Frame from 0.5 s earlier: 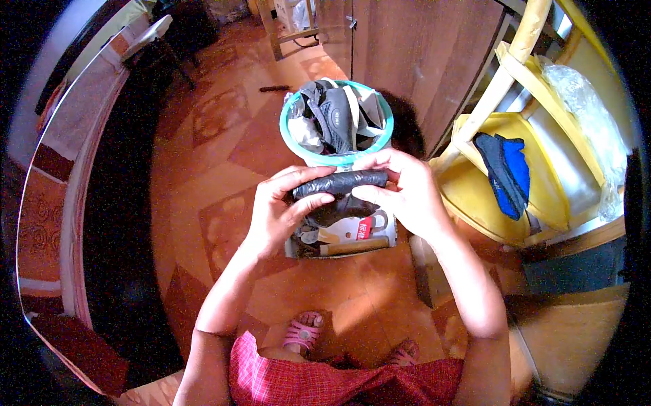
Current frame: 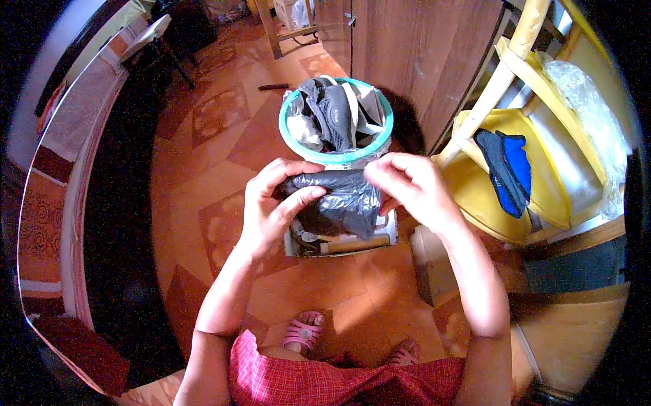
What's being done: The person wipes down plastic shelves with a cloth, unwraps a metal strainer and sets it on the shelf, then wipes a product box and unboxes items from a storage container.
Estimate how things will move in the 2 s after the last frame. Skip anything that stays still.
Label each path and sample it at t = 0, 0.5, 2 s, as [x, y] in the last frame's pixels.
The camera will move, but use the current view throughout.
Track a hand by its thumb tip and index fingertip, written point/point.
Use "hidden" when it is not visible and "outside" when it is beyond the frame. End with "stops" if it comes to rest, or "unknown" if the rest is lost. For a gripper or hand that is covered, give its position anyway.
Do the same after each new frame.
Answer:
roll of black plastic bags: [334, 183] [355, 185] [345, 193]
left hand: [323, 194]/[317, 172] [303, 194]/[293, 160] [329, 206]/[334, 200]
right hand: [369, 173]/[369, 178] [366, 196]/[371, 178] [367, 201]/[374, 181]

